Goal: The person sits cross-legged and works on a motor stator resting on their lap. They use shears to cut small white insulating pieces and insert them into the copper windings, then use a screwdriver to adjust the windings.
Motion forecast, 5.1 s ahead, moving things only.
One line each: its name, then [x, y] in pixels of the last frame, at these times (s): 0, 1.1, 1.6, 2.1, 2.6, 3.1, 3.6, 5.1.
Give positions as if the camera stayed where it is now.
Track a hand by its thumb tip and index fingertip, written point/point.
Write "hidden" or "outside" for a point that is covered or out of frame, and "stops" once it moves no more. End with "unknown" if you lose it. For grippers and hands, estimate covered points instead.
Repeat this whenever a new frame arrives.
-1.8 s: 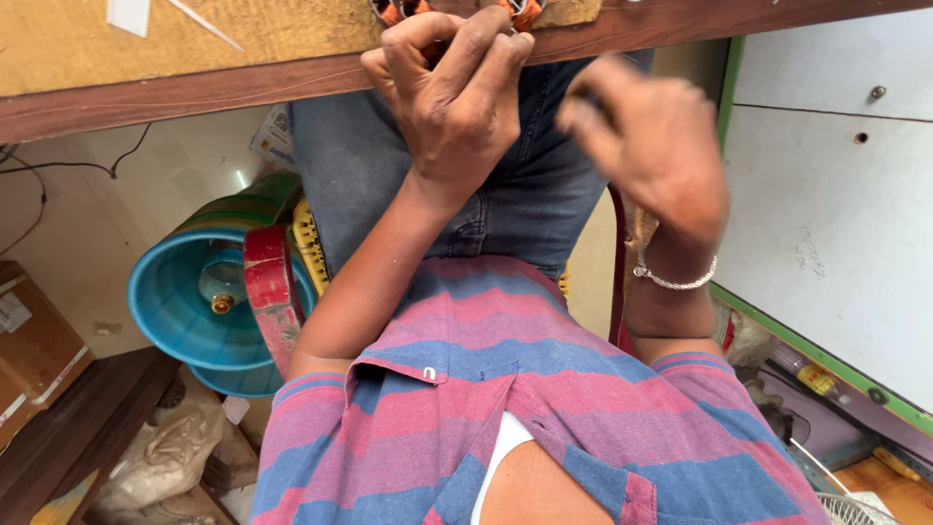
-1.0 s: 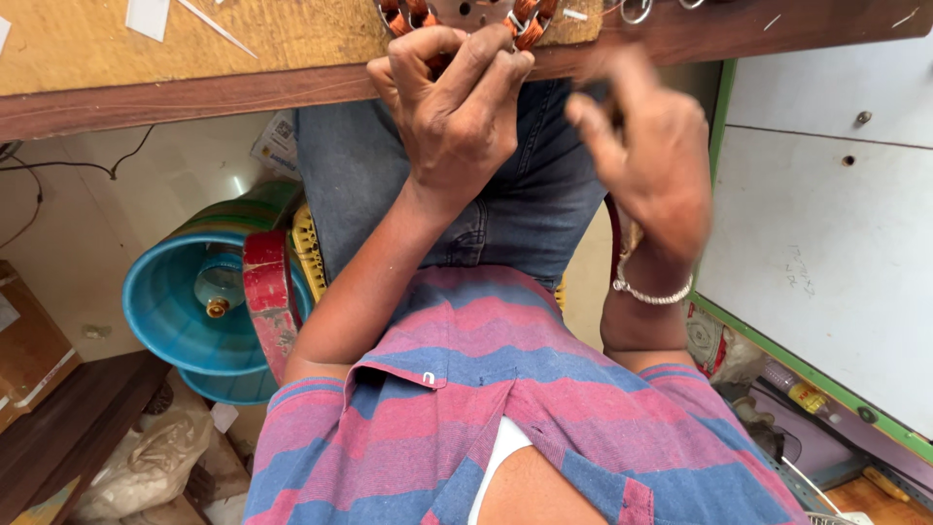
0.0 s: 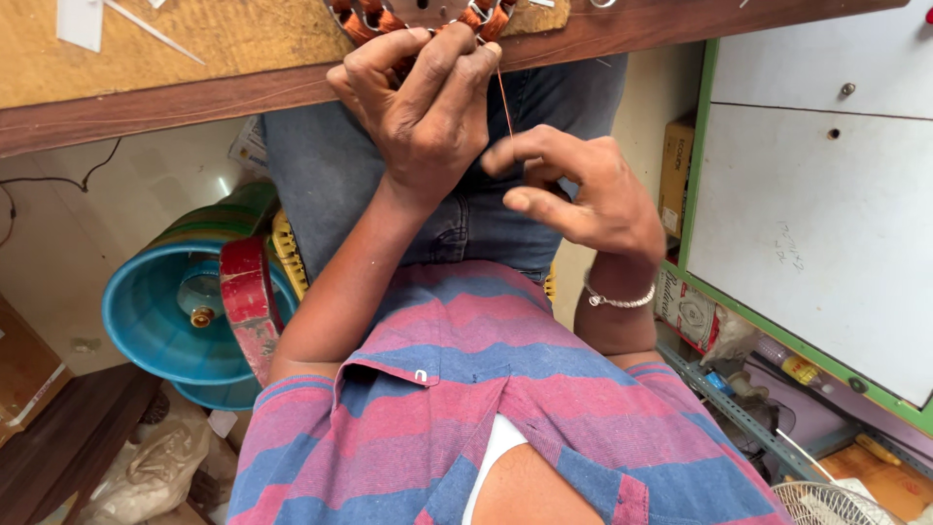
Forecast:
steel scissors: [604, 3] hidden hidden hidden [718, 37] [802, 117] [607, 158] [474, 173]
twisted copper lead wire: [504, 102] hidden [538, 62] [525, 76] [511, 91] stops
left hand: [490, 56]/[490, 52] [492, 56]/[492, 41] [487, 48]/[489, 37] [486, 61]/[481, 29] [437, 86]/[431, 33] [449, 100]/[444, 72] unknown
right hand: [512, 205]/[502, 163] [515, 63]/[527, 40] [581, 68]/[594, 81] unknown

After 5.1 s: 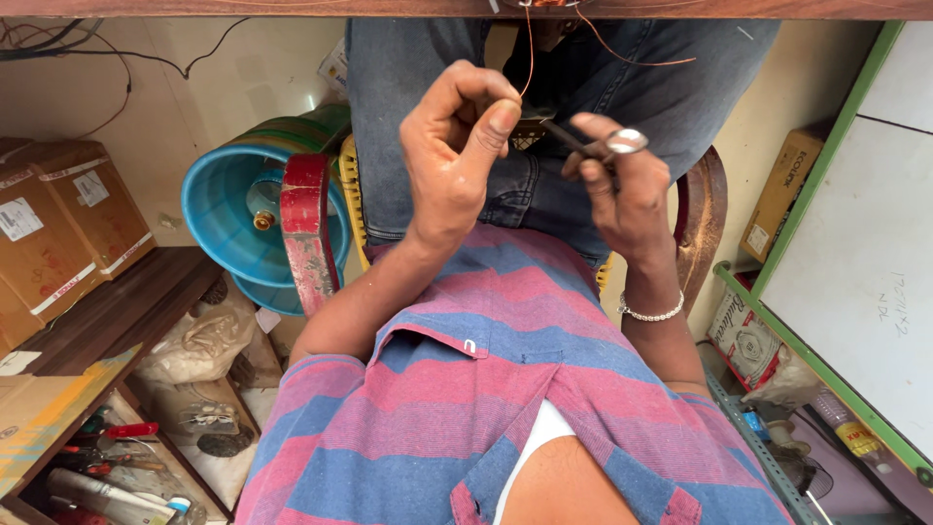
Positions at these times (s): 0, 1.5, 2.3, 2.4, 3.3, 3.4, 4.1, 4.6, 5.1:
steel scissors: [590, 144] [541, 114] [555, 110] [544, 136] [682, 175] [664, 133] [574, 156] [563, 162] [556, 178]
twisted copper lead wire: [624, 58] [624, 58] [624, 58] [624, 58] [568, 62] [560, 59] [552, 69] [549, 74] [548, 85]
thin copper lead wire: [531, 55] [503, 74] [506, 84] [511, 79] [495, 68] stops
left hand: [511, 105]/[510, 106] [503, 124]/[496, 130] [503, 127]/[497, 137] [503, 128]/[497, 137] [556, 113]/[576, 107] [545, 121]/[563, 121] [527, 128]/[538, 134] [527, 139]/[540, 143] [534, 151]/[546, 153]
right hand: [576, 151]/[577, 115] [556, 117]/[532, 95] [564, 109]/[542, 91] [564, 124]/[539, 107] [611, 128]/[687, 79] [617, 113]/[654, 92] [592, 122]/[556, 117] [576, 122]/[546, 122] [567, 142]/[547, 140]

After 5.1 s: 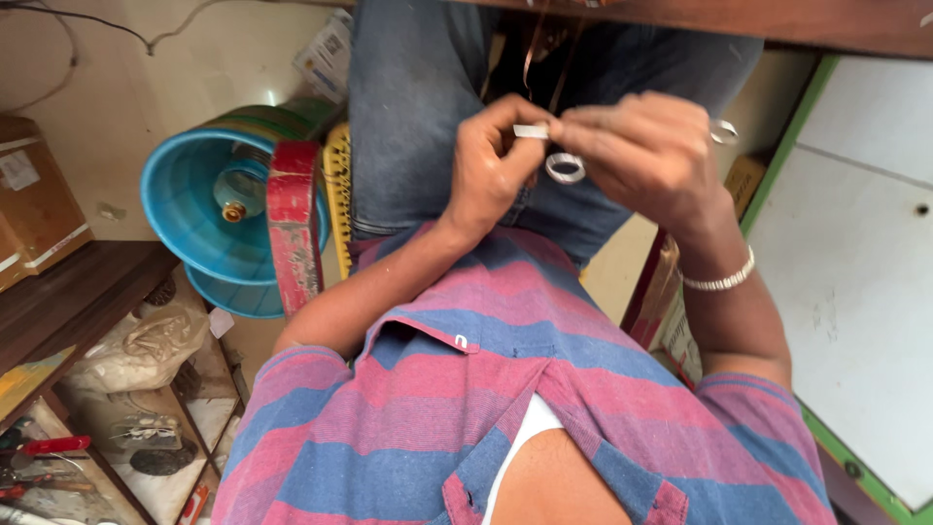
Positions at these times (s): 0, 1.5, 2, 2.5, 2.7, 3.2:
steel scissors: [595, 141] outside stops
twisted copper lead wire: [564, 70] [588, 56] stops
left hand: [546, 134]/[557, 137] [488, 160]/[493, 143] [524, 177]/[524, 168] [515, 168]/[512, 156] [513, 132]/[511, 116] [503, 121]/[502, 109]
right hand: [586, 122]/[570, 117] [791, 77]/[794, 55] [738, 125]/[727, 102] [772, 83]/[770, 58] [765, 68]/[761, 44] [764, 62]/[758, 52]

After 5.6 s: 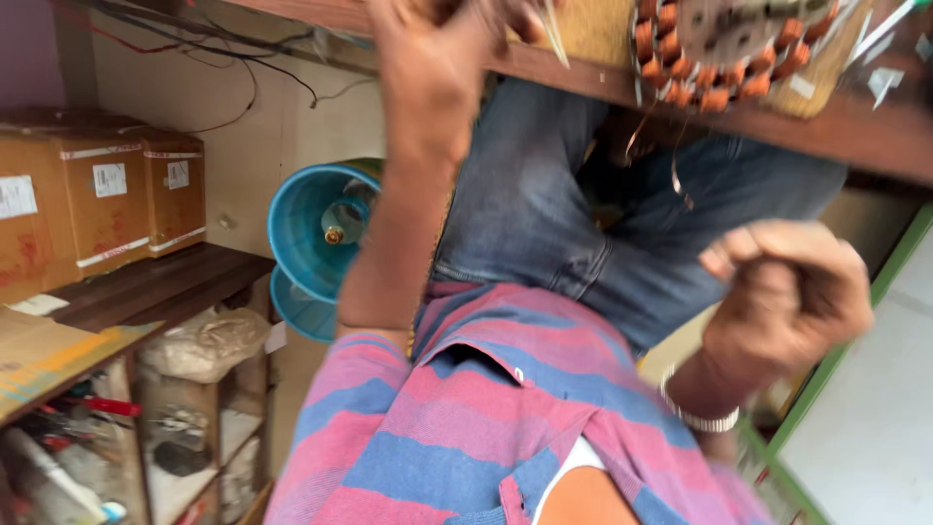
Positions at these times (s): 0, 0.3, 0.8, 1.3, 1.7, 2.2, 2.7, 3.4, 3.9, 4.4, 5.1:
bunch of thin white insulating sleeves: [554, 32] [620, 152] [595, 164] [572, 173] [546, 167] [529, 139] [548, 151] [599, 234] [555, 231] [474, 189] hidden
left hand: [547, 26]/[547, 27] [624, 154]/[630, 148] [594, 150]/[618, 144] [571, 169]/[581, 147] [549, 165]/[557, 149] [506, 132]/[519, 122] [549, 151]/[555, 134] [569, 234]/[586, 219] [540, 231]/[544, 226] [473, 182]/[481, 180] [497, 70]/[524, 70]
right hand: [782, 248]/[772, 239] [641, 159]/[635, 148] [607, 165]/[591, 164] [570, 161]/[556, 163] [543, 157]/[535, 150] [647, 186]/[636, 171] [559, 161]/[564, 161] [612, 235]/[631, 222] unknown

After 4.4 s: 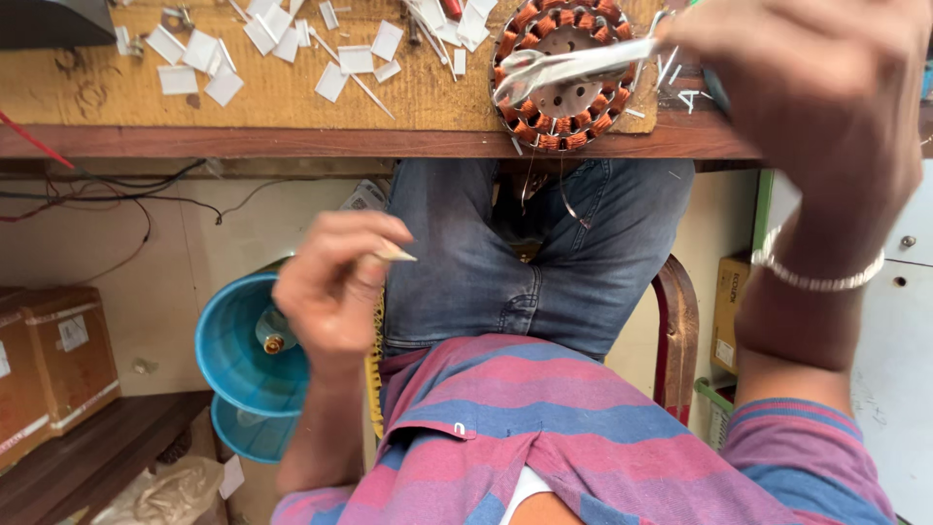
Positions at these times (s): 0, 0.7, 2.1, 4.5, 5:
steel scissors: hidden [417, 172] [421, 180] [635, 92] [635, 92]
bunch of thin white insulating sleeves: [392, 252] hidden hidden hidden [396, 144]
left hand: [389, 247]/[395, 242] [379, 144]/[403, 139] [377, 140]/[386, 154] unknown

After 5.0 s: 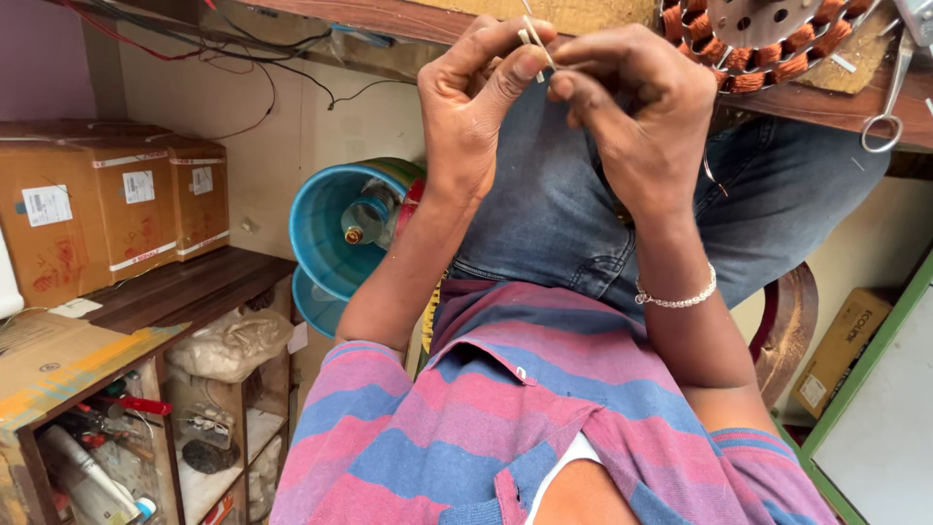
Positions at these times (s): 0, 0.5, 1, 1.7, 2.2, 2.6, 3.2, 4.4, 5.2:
bunch of thin white insulating sleeves: [534, 51] [578, 98] [576, 91] [564, 87] [538, 82] [551, 88] [537, 92] [555, 91] [562, 80]
left hand: [545, 63]/[546, 41] [546, 64]/[557, 52] [545, 85]/[550, 65] [555, 90]/[567, 76] [531, 88]/[542, 78] [551, 97]/[552, 57] [523, 88]/[492, 35] [554, 90]/[555, 61] [563, 85]/[564, 47]
right hand: [544, 56]/[555, 35] [606, 114]/[600, 97] [595, 51]/[643, 19] [558, 87]/[566, 75] [538, 87]/[538, 82] [541, 89]/[554, 93] [555, 75]/[531, 73] [563, 70]/[558, 67] [572, 101]/[560, 106]

